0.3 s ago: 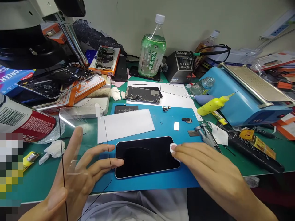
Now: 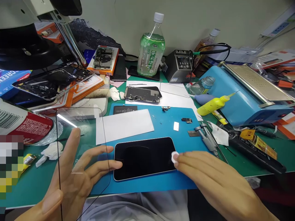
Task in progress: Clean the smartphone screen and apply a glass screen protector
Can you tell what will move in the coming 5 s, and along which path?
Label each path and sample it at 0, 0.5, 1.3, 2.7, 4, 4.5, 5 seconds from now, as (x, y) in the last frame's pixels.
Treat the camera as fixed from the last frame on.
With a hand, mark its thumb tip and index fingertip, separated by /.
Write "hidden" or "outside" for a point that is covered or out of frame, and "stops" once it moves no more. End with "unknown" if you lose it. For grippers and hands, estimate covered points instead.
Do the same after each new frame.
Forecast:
white cleaning wipe: (175, 158) (169, 142) (169, 169) (197, 173) (172, 139) (176, 130) (176, 124)
black-edged glass screen protector: (83, 161) (83, 162) (83, 161) (79, 162) hidden (74, 161) hidden
clear backing film with white tab: (83, 160) (83, 161) (83, 160) (79, 160) hidden (74, 160) hidden
left hand: (59, 170)/(76, 132) (68, 167)/(76, 131) (60, 164)/(75, 129) (50, 169)/(70, 128) unknown
right hand: (191, 167)/(175, 161) (186, 149)/(173, 149) (188, 178)/(172, 174) (220, 177)/(205, 182) (183, 133)/(175, 140) (186, 131)/(176, 133) (184, 122)/(177, 121)

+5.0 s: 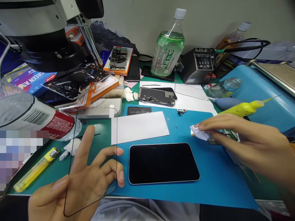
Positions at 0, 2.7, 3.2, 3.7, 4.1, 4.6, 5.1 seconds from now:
white cleaning wipe: (199, 133) (149, 121) stops
right hand: (209, 130)/(200, 129) outside outside outside outside outside outside

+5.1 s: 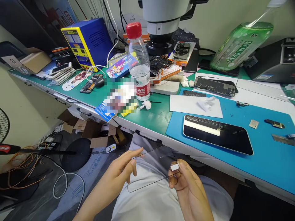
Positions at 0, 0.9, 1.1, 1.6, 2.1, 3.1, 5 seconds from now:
black-edged glass screen protector: (150, 169) (150, 169) (147, 166) (142, 163) (141, 157) (107, 146) hidden
clear backing film with white tab: (151, 169) (152, 170) (148, 166) (144, 160) (140, 154) (117, 158) hidden
left hand: (135, 157)/(142, 149) (143, 183)/(144, 152) (137, 177)/(139, 150) (132, 175)/(134, 147) (134, 167)/(131, 143) (110, 150)/(105, 136) unknown
right hand: (180, 162)/(174, 165) (176, 160)/(168, 172) (165, 156)/(157, 163) (152, 151)/(145, 162) (144, 154)/(137, 164) (131, 161)/(128, 166) (132, 99)/(132, 93)

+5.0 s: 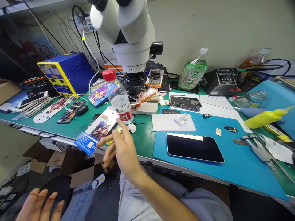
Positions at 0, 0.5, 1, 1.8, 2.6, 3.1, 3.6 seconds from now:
black-edged glass screen protector: hidden hidden (178, 199) (200, 204) (214, 171) (209, 154) (200, 148)
right hand: (114, 128)/(114, 120) outside/(161, 180) outside/(212, 184) outside/(222, 179) unknown

